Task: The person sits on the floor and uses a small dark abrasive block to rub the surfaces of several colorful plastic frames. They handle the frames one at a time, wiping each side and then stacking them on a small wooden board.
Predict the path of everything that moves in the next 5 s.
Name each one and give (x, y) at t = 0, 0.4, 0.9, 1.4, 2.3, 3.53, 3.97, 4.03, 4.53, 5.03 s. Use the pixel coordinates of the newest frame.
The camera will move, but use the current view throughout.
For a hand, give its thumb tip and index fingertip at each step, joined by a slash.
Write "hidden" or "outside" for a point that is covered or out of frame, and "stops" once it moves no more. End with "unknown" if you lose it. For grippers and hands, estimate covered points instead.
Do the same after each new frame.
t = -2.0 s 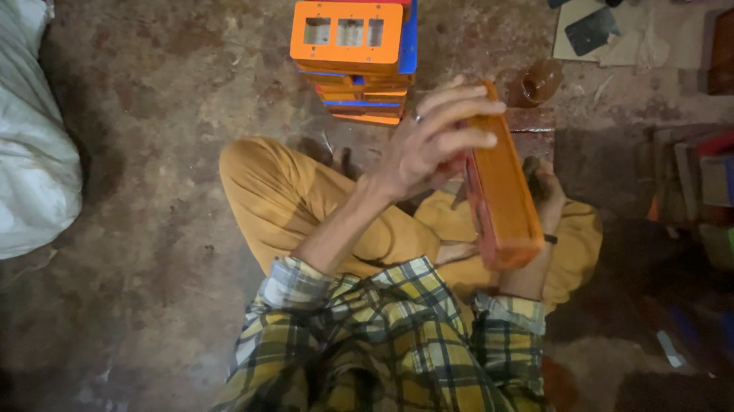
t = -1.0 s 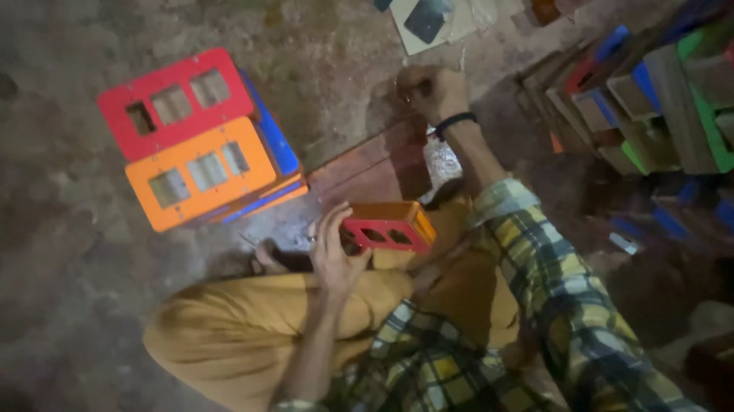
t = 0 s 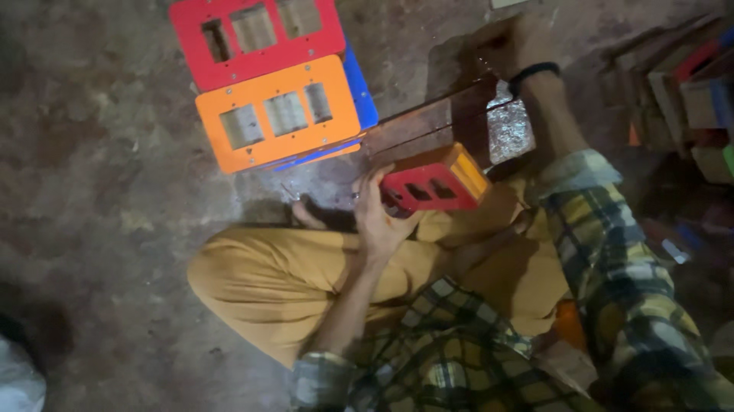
orange box frame with red face: (436, 183) (442, 148) (440, 136) (453, 144) (472, 291) (454, 144) (444, 142) (444, 142) (444, 142) (450, 147)
small dark abrasive block: (502, 41) (537, 34) (572, 140) (554, 161) (552, 156) (574, 154) (578, 152) (576, 152) (573, 158) (432, 169)
left hand: (429, 202)/(389, 166) (438, 206)/(404, 163) (405, 184)/(418, 171) (433, 215)/(420, 159) (425, 300)/(454, 246) (440, 195)/(412, 139) unknown
right hand: (479, 46)/(476, 37) (551, 32)/(555, 27) (588, 135)/(580, 129) (569, 157)/(561, 148) (575, 159)/(565, 146) (592, 149)/(588, 137) (595, 145)/(590, 137) (594, 145)/(589, 137) (586, 149)/(582, 138) (418, 167)/(419, 160)

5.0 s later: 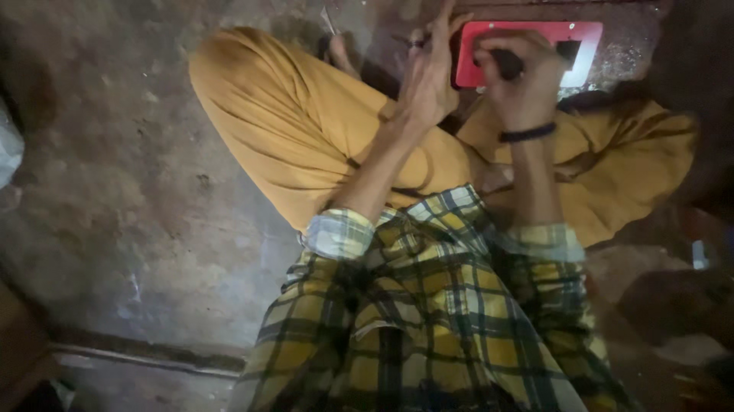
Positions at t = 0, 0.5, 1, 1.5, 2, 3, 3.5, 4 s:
orange box frame with red face: (530, 54) (542, 61) (540, 58) (511, 73) (498, 72) (513, 67) (505, 62) (498, 68)
small dark abrasive block: (506, 63) (490, 71) (485, 47) (503, 108) (524, 75) hidden hidden hidden
left hand: (459, 76)/outside (449, 80)/(438, 18) (457, 89)/(447, 20) (440, 83)/(425, 22) (449, 88)/(433, 26) (438, 84)/(444, 26) (461, 93)/(456, 22) (460, 92)/(452, 26)
right hand: (491, 54)/(497, 45) (474, 55)/(476, 54) (473, 39)/(467, 32) (484, 85)/(488, 73) (510, 57)/(516, 52) (491, 55)/(489, 39) unknown

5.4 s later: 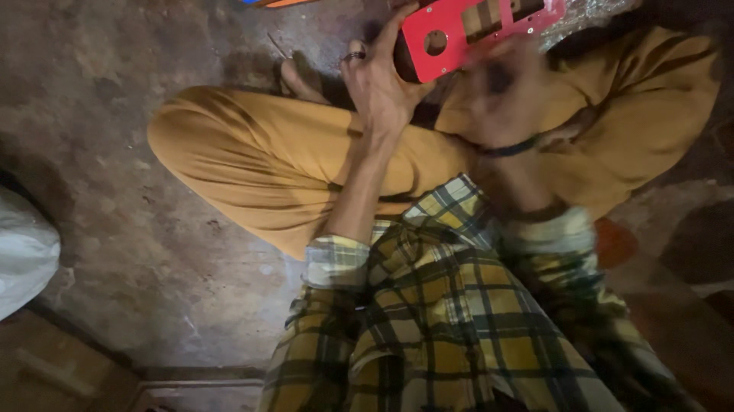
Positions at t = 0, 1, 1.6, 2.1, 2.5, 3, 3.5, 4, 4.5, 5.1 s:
orange box frame with red face: (482, 23) (462, 31) (486, 22) (461, 28) (474, 22) (474, 17) (474, 15) (500, 48) outside outside
small dark abrasive block: (497, 78) hidden (425, 40) (490, 23) (460, 55) (425, 93) (634, 20) outside outside outside
left hand: (435, 68)/(410, 8) (424, 75)/(406, 11) (412, 74)/(398, 13) (426, 77)/(402, 12) (433, 75)/(405, 7) (425, 62)/(401, 4) (431, 74)/(401, 6) (434, 118)/(381, 55) outside outside

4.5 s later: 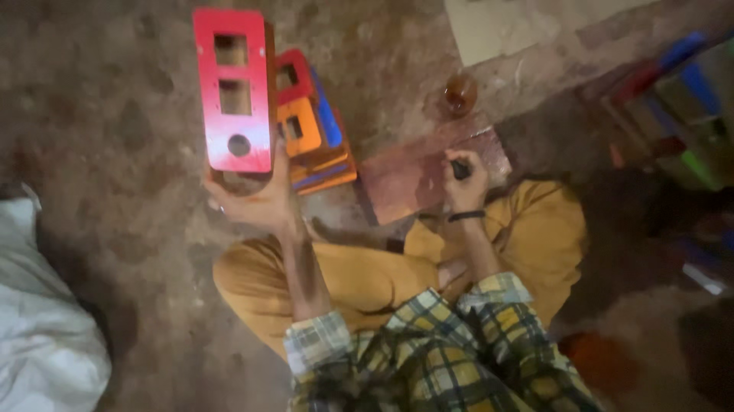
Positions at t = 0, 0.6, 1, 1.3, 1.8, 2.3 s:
orange box frame with red face: (235, 92) (248, 103) (251, 116) stops
small dark abrasive block: (461, 168) (497, 157) (493, 179) (520, 160) (513, 166) (523, 165)
reddish-brown wooden board: (431, 172) (431, 172) (431, 172) (435, 167) (437, 176) (442, 184)
left hand: (279, 137)/(211, 143) (298, 141)/(228, 155) (354, 218)/(317, 203) (399, 225)/(377, 200) (394, 221)/(379, 207) (390, 217)/(378, 208)
right hand: (449, 164)/(452, 158) (492, 154)/(500, 150) (504, 153)/(502, 153) (503, 155)/(519, 143) (499, 157)/(506, 147) (525, 161)/(532, 151)

